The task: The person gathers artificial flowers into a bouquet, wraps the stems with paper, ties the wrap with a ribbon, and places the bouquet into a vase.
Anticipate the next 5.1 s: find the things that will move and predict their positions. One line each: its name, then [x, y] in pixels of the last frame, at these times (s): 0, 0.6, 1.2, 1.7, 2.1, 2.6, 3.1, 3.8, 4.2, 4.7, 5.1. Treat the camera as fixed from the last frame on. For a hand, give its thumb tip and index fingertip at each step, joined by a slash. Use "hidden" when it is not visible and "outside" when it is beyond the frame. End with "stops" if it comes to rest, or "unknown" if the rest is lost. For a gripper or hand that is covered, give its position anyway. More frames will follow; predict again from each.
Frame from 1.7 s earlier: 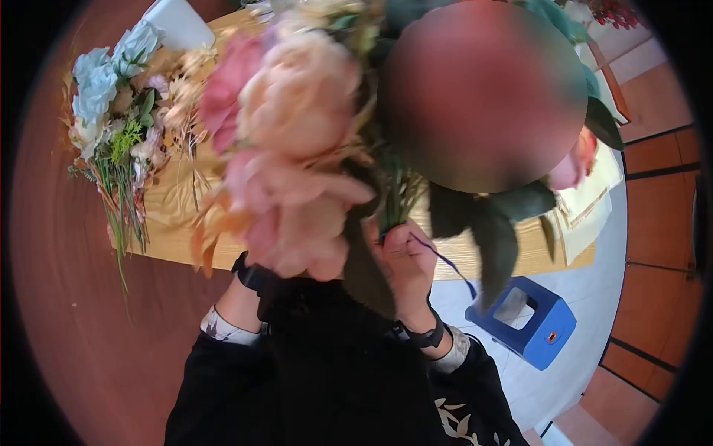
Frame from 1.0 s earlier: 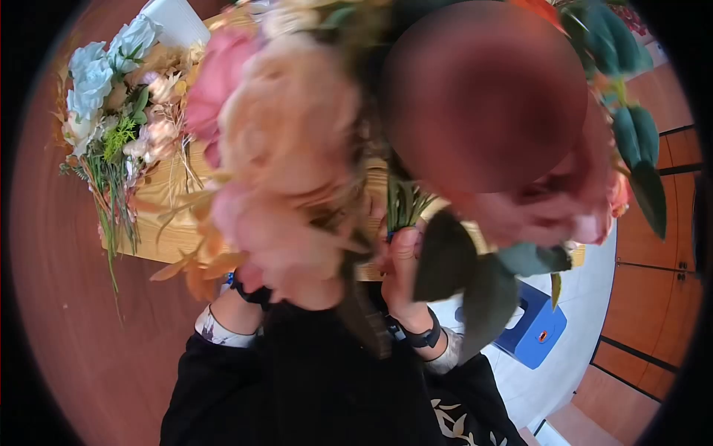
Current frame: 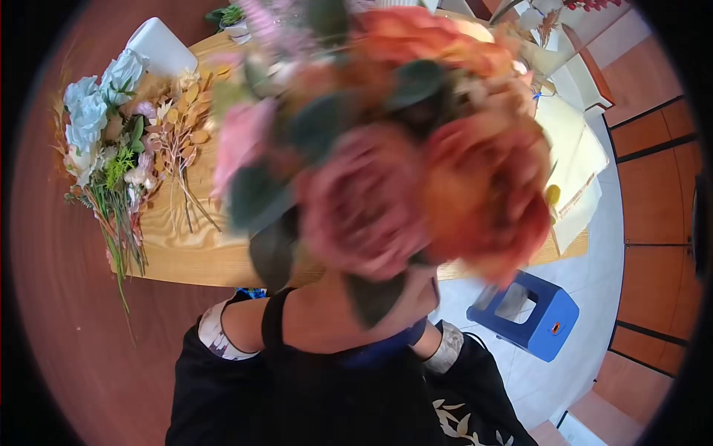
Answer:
pink and peach flower bouquet: [384, 151] [351, 156] [370, 139] [378, 132] [356, 155] [314, 164] [357, 130] [327, 175] [314, 171] [304, 188] [332, 174]
blue ribbon piece: [436, 290] [429, 247] [472, 259] [407, 271] [435, 290] [400, 262] [365, 233] [341, 264] [339, 261] [344, 267] [362, 263]
left hand: [413, 273]/[413, 261] [352, 319]/[371, 285] [355, 242]/[351, 204] [336, 231]/[345, 211] [411, 252]/[429, 227] [305, 254]/[310, 223] [321, 216]/[336, 207] [311, 237]/[316, 243] [300, 241]/[306, 239] [313, 254]/[319, 252] [329, 237]/[334, 239]
right hand: [387, 230]/[378, 232] [359, 263]/[354, 256] [379, 239]/[367, 255] [380, 233]/[368, 235] [374, 247]/[367, 242] [349, 248]/[345, 260] [379, 220]/[354, 239] [353, 259]/[348, 260] [382, 239]/[364, 248] [379, 228]/[366, 249] [404, 239]/[384, 255]

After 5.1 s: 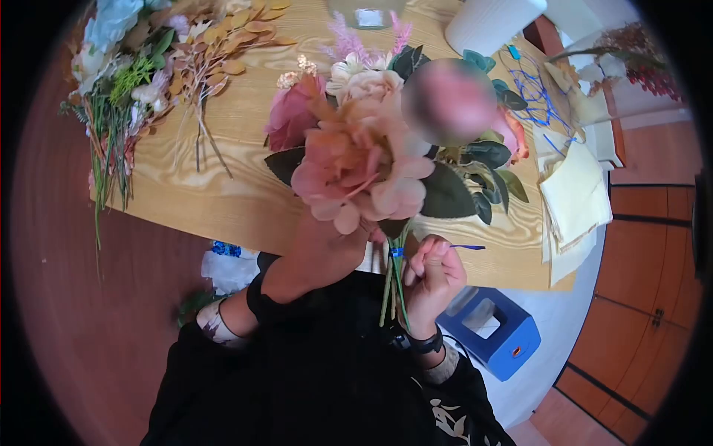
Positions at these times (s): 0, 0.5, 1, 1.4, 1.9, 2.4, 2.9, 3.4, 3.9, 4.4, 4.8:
pink and peach flower bouquet: [390, 151] [343, 161] [336, 151] [342, 153] [340, 156] [339, 154] [356, 147] [400, 131] [445, 140] [423, 146] [421, 148]
blue ribbon piece: [397, 252] [367, 277] [350, 260] [337, 247] [340, 252] [343, 249] [345, 242] [372, 236] [387, 237] [394, 239] [391, 245]
left hand: [369, 216]/[374, 219] [337, 256]/[356, 244] [344, 255]/[347, 243] [332, 243]/[331, 238] [335, 244]/[327, 228] [343, 262]/[339, 246] [339, 250]/[329, 242] [368, 261]/[355, 201] [366, 269]/[372, 203] [377, 240]/[386, 222] [379, 247]/[389, 236]
right hand: [445, 238]/[418, 248] [365, 277]/[356, 266] [355, 250]/[343, 235] [356, 249]/[354, 242] [349, 239]/[348, 234] [361, 237]/[358, 236] [361, 241]/[365, 234] [375, 241]/[378, 238] [390, 241]/[391, 236] [400, 242]/[403, 241] [397, 244]/[400, 242]

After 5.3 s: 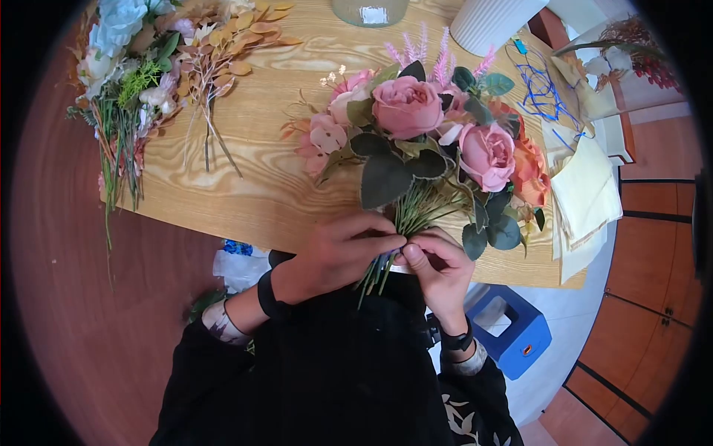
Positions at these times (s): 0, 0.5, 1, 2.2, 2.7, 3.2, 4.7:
pink and peach flower bouquet: [429, 154] [421, 156] [438, 146] [419, 165] [425, 145] [422, 138] [413, 144]
blue ribbon piece: [394, 252] [386, 248] [409, 272] [397, 255] [434, 277] [419, 241] [410, 246]
left hand: [381, 246]/[399, 239] [359, 232]/[368, 229] [396, 225]/[398, 242] [378, 222]/[388, 233] [408, 275]/[432, 263] [387, 255]/[399, 238] [390, 242]/[393, 236]
right hand: [406, 248]/[406, 245] [417, 259]/[409, 260] [456, 251]/[443, 271] [439, 238]/[433, 246] [414, 252]/[417, 240] [422, 239]/[408, 248] [457, 253]/[449, 243]

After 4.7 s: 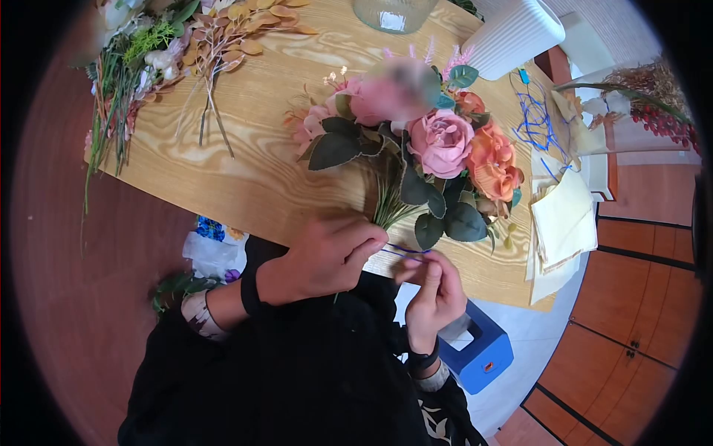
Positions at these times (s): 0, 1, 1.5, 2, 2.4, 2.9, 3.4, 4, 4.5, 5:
pink and peach flower bouquet: [412, 151] [409, 152] [409, 147] [408, 148] [409, 151] [410, 155] [410, 156] [408, 163] [528, 161] [595, 166]
blue ribbon piece: [396, 249] [369, 229] [371, 225] [359, 223] [366, 238] [368, 247] [369, 244] [363, 260] [401, 222] [441, 229]
left hand: [377, 243]/[381, 237] [368, 242]/[369, 232] [356, 249]/[362, 235] [355, 252]/[364, 238] [355, 247]/[362, 234] [358, 250]/[367, 236] [351, 256]/[372, 253] [367, 270]/[371, 230] [390, 245]/[395, 211] [394, 249]/[404, 251]
right hand: [439, 261]/[432, 251] [374, 247]/[376, 240] [372, 245]/[374, 239] [374, 245]/[375, 243] [371, 247]/[372, 245] [377, 248]/[380, 243] [376, 251]/[378, 248] [383, 244]/[393, 225] [448, 223]/[444, 187] [541, 168]/[507, 170]

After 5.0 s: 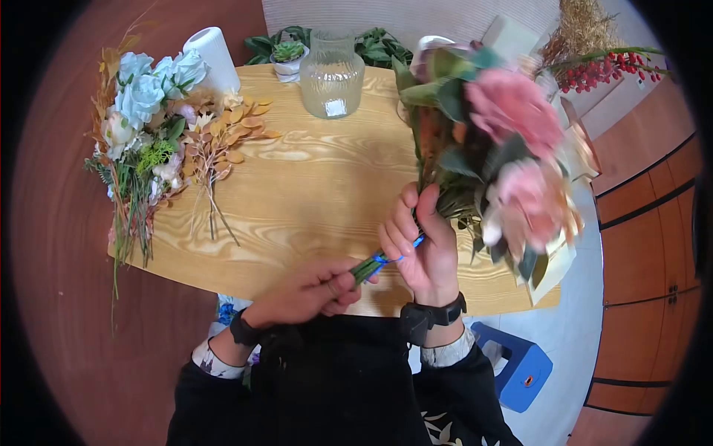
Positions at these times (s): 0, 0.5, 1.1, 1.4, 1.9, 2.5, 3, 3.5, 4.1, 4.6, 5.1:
pink and peach flower bouquet: [490, 162] [480, 166] [474, 180] [421, 229] [417, 202] [418, 199] [441, 185] [364, 189] [293, 182] [296, 197] [335, 151]
blue ribbon piece: [381, 259] [376, 246] [363, 248] hidden hidden hidden hidden hidden [250, 252] [255, 257] [311, 262]
cream wrapping paper sheet: [545, 218] [545, 218] [545, 218] [545, 218] [545, 218] [545, 218] [545, 218] [545, 218] [539, 209] [533, 218] [419, 255]
left hand: [357, 283]/[370, 285] [349, 259]/[358, 252] [360, 261]/[359, 237] [343, 300]/[354, 278] [342, 286]/[349, 257] [339, 291]/[349, 264] [342, 280]/[342, 268] [281, 269]/[291, 258] [271, 249]/[270, 238] [270, 259]/[270, 251] [277, 248]/[284, 230]
right hand: [436, 188]/[410, 201] [425, 185]/[411, 203] [414, 203]/[400, 206] [405, 309]/[407, 291] [417, 278]/[421, 258] [421, 313]/[425, 294] [404, 294]/[403, 277] [369, 280]/[366, 263] [513, 234]/[530, 218] [537, 224]/[539, 221] [384, 298]/[373, 285]

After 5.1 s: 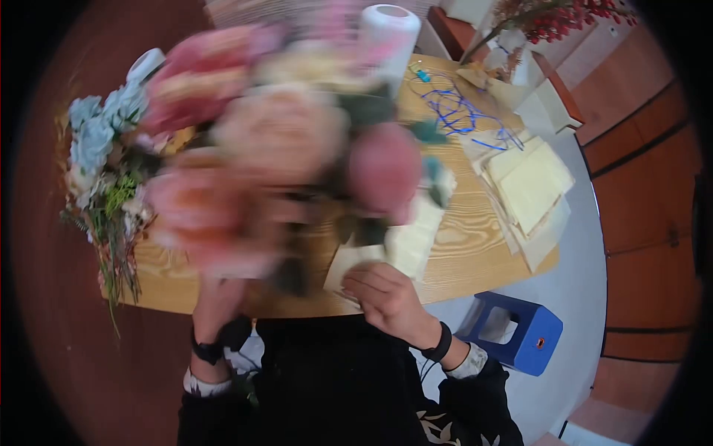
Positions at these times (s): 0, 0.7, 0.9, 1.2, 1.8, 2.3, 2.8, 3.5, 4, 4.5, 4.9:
pink and peach flower bouquet: [284, 151] [491, 232] [483, 242] [468, 245] [463, 234] [457, 221] [460, 221] [462, 224] [470, 227] stops
blue ribbon piece: [284, 271] [384, 261] [382, 274] [373, 279] [361, 269] [352, 261] hidden hidden hidden hidden hidden
cream wrapping paper sheet: [401, 240] [361, 230] [353, 226] [341, 225] [342, 213] [342, 207] [355, 209] [352, 213] [349, 220] stops
bunch of blue roses and orange leaves: [91, 143] [91, 143] [91, 143] [91, 143] [91, 143] [91, 143] [91, 143] [91, 143] [127, 148] [90, 137] [32, 173]
left hand: [244, 265]/[248, 245] [377, 273]/[388, 244] [370, 286]/[388, 250] [372, 290]/[376, 251] [338, 284]/[358, 255] [349, 274]/[348, 255] [356, 267]/[348, 254] [344, 290]/[334, 270] [111, 219]/[96, 217] [97, 209]/[90, 213] [49, 207]/[50, 212]
right hand: [365, 295]/[350, 285] [397, 321]/[394, 303] [389, 314]/[386, 302] [390, 294]/[388, 286] [373, 279]/[368, 246] [372, 262]/[364, 240] [381, 256]/[371, 236] [385, 271]/[384, 264] [390, 281]/[387, 275] stops

